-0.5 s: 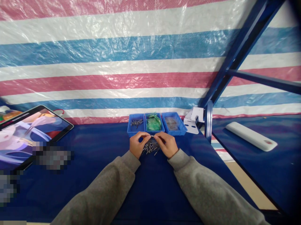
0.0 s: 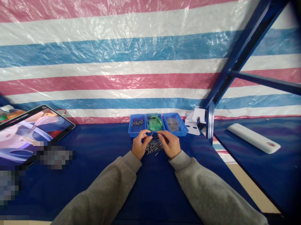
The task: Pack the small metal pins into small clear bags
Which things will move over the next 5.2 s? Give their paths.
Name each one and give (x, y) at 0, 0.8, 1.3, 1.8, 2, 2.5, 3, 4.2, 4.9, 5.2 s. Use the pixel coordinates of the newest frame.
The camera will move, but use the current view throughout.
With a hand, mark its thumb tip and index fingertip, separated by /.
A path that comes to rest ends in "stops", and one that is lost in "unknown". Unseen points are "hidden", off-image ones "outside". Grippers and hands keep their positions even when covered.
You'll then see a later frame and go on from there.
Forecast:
small metal pin: (151, 136) (153, 137) (153, 133) (152, 137) (152, 138) (145, 125) hidden hidden hidden hidden
left hand: (151, 137)/(150, 133) (151, 138)/(151, 136) (150, 136)/(153, 133) (150, 137)/(150, 131) (151, 137)/(150, 131) (144, 129)/(146, 128) (148, 137)/(153, 136) (151, 137)/(153, 135) (150, 136)/(150, 140) (151, 137)/(152, 137)
right hand: (160, 136)/(156, 133) (157, 137)/(155, 140) (159, 136)/(156, 138) (157, 139)/(153, 137) (156, 139)/(153, 139) (158, 136)/(156, 138) (159, 141)/(159, 139) (157, 136)/(155, 135) (157, 136)/(156, 138) (156, 137)/(155, 141)

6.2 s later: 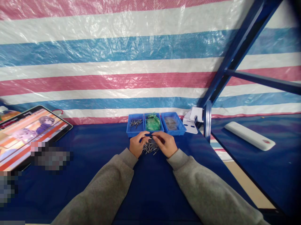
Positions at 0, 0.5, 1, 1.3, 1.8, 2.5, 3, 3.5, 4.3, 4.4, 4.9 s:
left hand: (148, 137)/(149, 133) (149, 138)/(150, 134) (147, 136)/(149, 136) (149, 137)/(150, 135) (150, 139)/(151, 136) (148, 137)/(150, 135) (147, 137)/(151, 133) (139, 125)/(140, 118) (144, 136)/(148, 137) (144, 136)/(148, 137) (151, 141)/(151, 136)
right hand: (155, 137)/(152, 136) (153, 139)/(152, 139) (155, 136)/(152, 138) (158, 135)/(154, 134) (155, 136)/(153, 138) (155, 136)/(153, 135) (157, 135)/(154, 134) (157, 135)/(154, 135) (157, 143)/(156, 141) (156, 141)/(157, 141) (155, 137)/(154, 137)

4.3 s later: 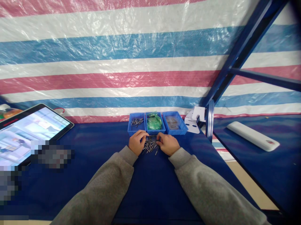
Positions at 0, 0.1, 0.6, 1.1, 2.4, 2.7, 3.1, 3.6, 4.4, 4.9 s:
small clear bag: hidden hidden (155, 137) (152, 136) (152, 137) (152, 137) (150, 135) (150, 134) (149, 134) (150, 137)
left hand: (146, 135)/(149, 136) (146, 135)/(149, 136) (152, 140)/(153, 135) (151, 139)/(150, 131) (149, 137)/(150, 136) (151, 138)/(151, 137) (150, 138)/(149, 144) (150, 137)/(151, 139) (150, 136)/(147, 131) (149, 135)/(145, 126)
right hand: (158, 142)/(158, 140) (158, 140)/(158, 140) (157, 136)/(156, 136) (156, 137)/(155, 138) (157, 138)/(154, 137) (156, 138)/(154, 136) (156, 139)/(152, 137) (157, 138)/(153, 132) (157, 138)/(153, 131) (157, 137)/(153, 136)

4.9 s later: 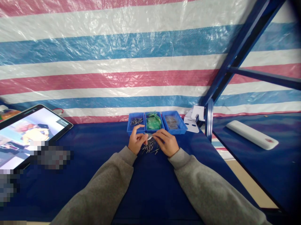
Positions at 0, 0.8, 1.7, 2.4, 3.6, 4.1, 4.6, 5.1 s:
left hand: (148, 136)/(144, 127) (145, 134)/(145, 133) (145, 134)/(146, 133) (150, 137)/(151, 136) (148, 137)/(149, 138) (150, 139)/(150, 134) (148, 136)/(148, 142) (149, 138)/(150, 138)
right hand: (156, 138)/(152, 136) (158, 140)/(161, 140) (160, 143)/(157, 143) (158, 137)/(155, 138) (157, 136)/(155, 138) (155, 139)/(152, 138) (155, 138)/(153, 140) (154, 139)/(153, 141)

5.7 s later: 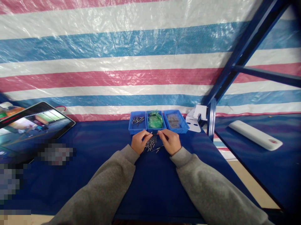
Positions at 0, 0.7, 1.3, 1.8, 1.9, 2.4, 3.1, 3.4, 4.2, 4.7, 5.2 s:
left hand: (151, 135)/(151, 137) (151, 135)/(152, 136) (151, 135)/(151, 136) (150, 135)/(151, 136) (151, 135)/(151, 135) (151, 136)/(152, 136) (144, 131)/(147, 131) (147, 134)/(150, 134) (151, 138)/(153, 137) (150, 135)/(150, 135) (148, 135)/(148, 136)
right hand: (159, 133)/(157, 135) (158, 134)/(156, 136) (156, 136)/(154, 137) (160, 133)/(156, 130) (159, 135)/(155, 132) (158, 135)/(156, 139) (165, 146)/(163, 144) (162, 140)/(161, 141) (157, 133)/(157, 134) (156, 135)/(156, 138) (158, 134)/(157, 139)

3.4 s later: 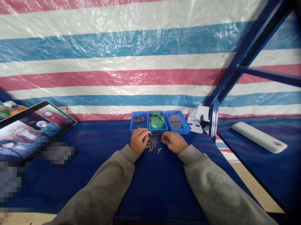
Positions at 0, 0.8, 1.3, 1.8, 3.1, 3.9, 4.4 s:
left hand: (148, 135)/(152, 134) (153, 138)/(155, 137) (151, 136)/(152, 136) (150, 135)/(150, 137) (153, 137)/(153, 136) (153, 137)/(153, 137) (146, 130)/(147, 129)
right hand: (164, 141)/(163, 142) (159, 134)/(159, 135) (158, 136)/(158, 139) (160, 135)/(158, 139) (159, 136)/(157, 137) (157, 137)/(156, 139) (161, 133)/(160, 136)

